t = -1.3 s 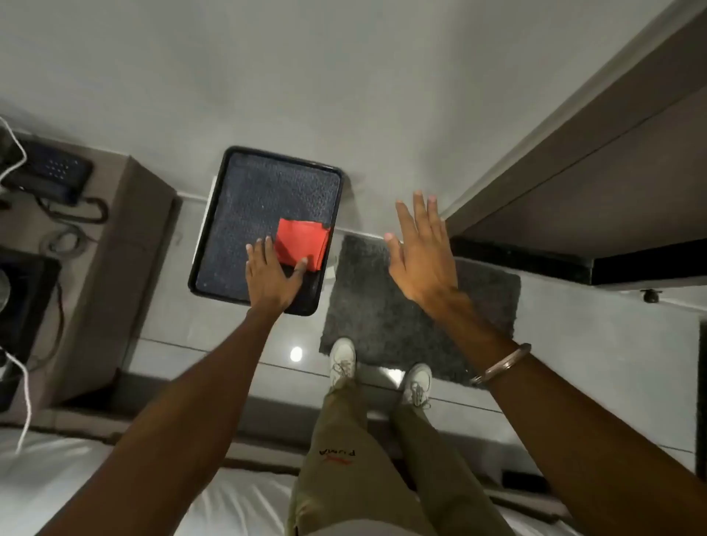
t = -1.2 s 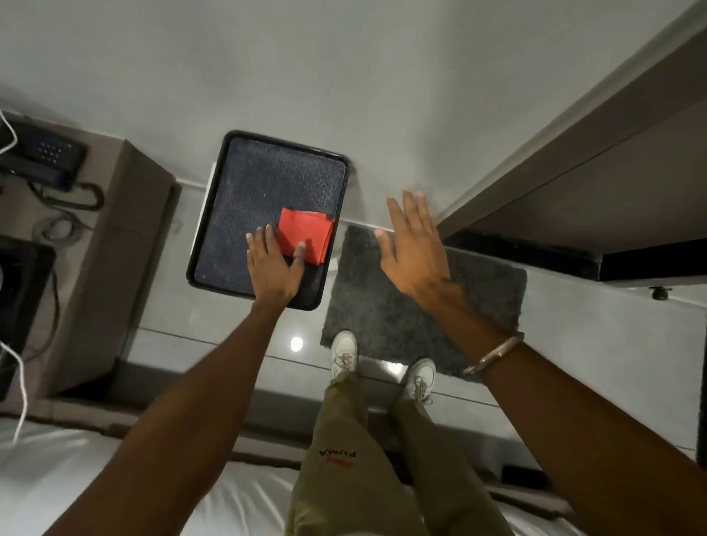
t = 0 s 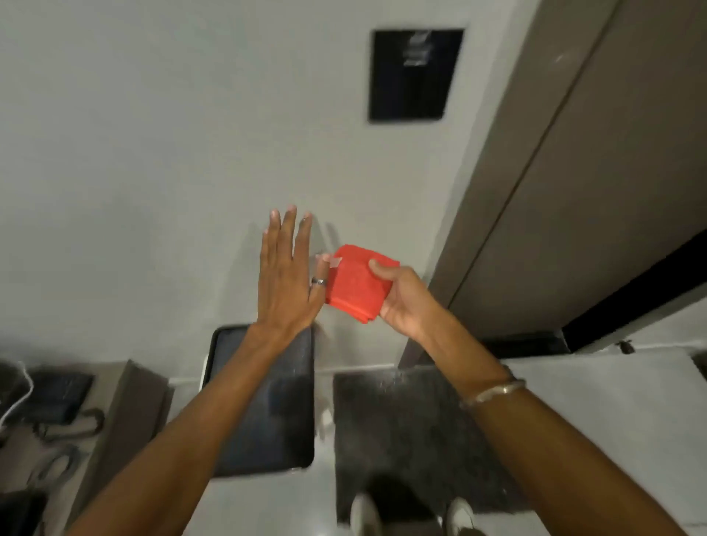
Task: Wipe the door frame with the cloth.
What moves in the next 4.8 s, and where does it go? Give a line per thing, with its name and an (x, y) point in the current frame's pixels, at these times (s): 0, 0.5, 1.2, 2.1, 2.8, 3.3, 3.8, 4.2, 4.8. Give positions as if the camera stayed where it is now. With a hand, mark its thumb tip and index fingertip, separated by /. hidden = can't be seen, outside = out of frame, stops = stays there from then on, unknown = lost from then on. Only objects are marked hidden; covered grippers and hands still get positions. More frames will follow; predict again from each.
red folded cloth: (360, 283) outside (588, 5) outside outside outside hidden hidden hidden
left hand: (328, 247)/(307, 208) outside outside outside outside outside unknown
right hand: (374, 263)/(363, 257) (673, 43)/outside (527, 69)/outside outside outside (516, 42)/outside unknown

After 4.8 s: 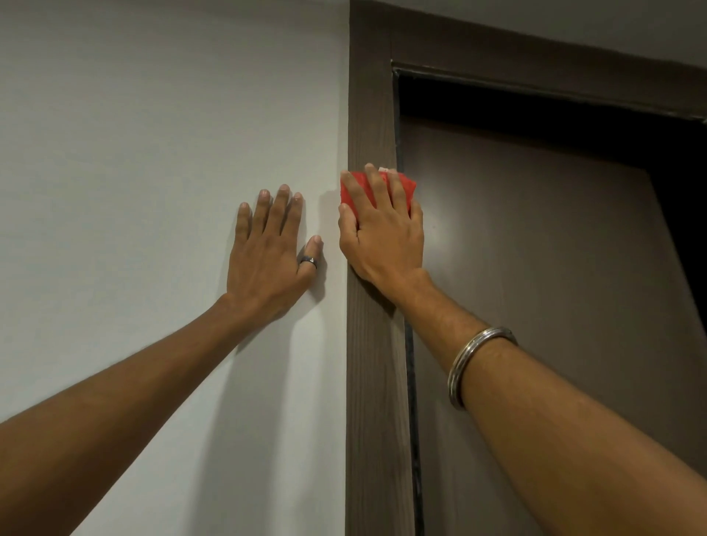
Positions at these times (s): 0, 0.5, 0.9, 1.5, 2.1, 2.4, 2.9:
red folded cloth: (378, 193) (381, 275) (378, 232) (374, 144) (377, 145) (380, 249) outside
left hand: (314, 239)/(291, 191) (303, 262)/(283, 212) (304, 262)/(286, 212) (304, 264)/(287, 215) (303, 280)/(284, 229) (299, 338)/(280, 283) outside
right hand: (348, 208)/(356, 171) (346, 293)/(356, 249) (345, 252)/(349, 210) (347, 158)/(351, 125) (346, 161)/(350, 129) (344, 278)/(353, 233) outside

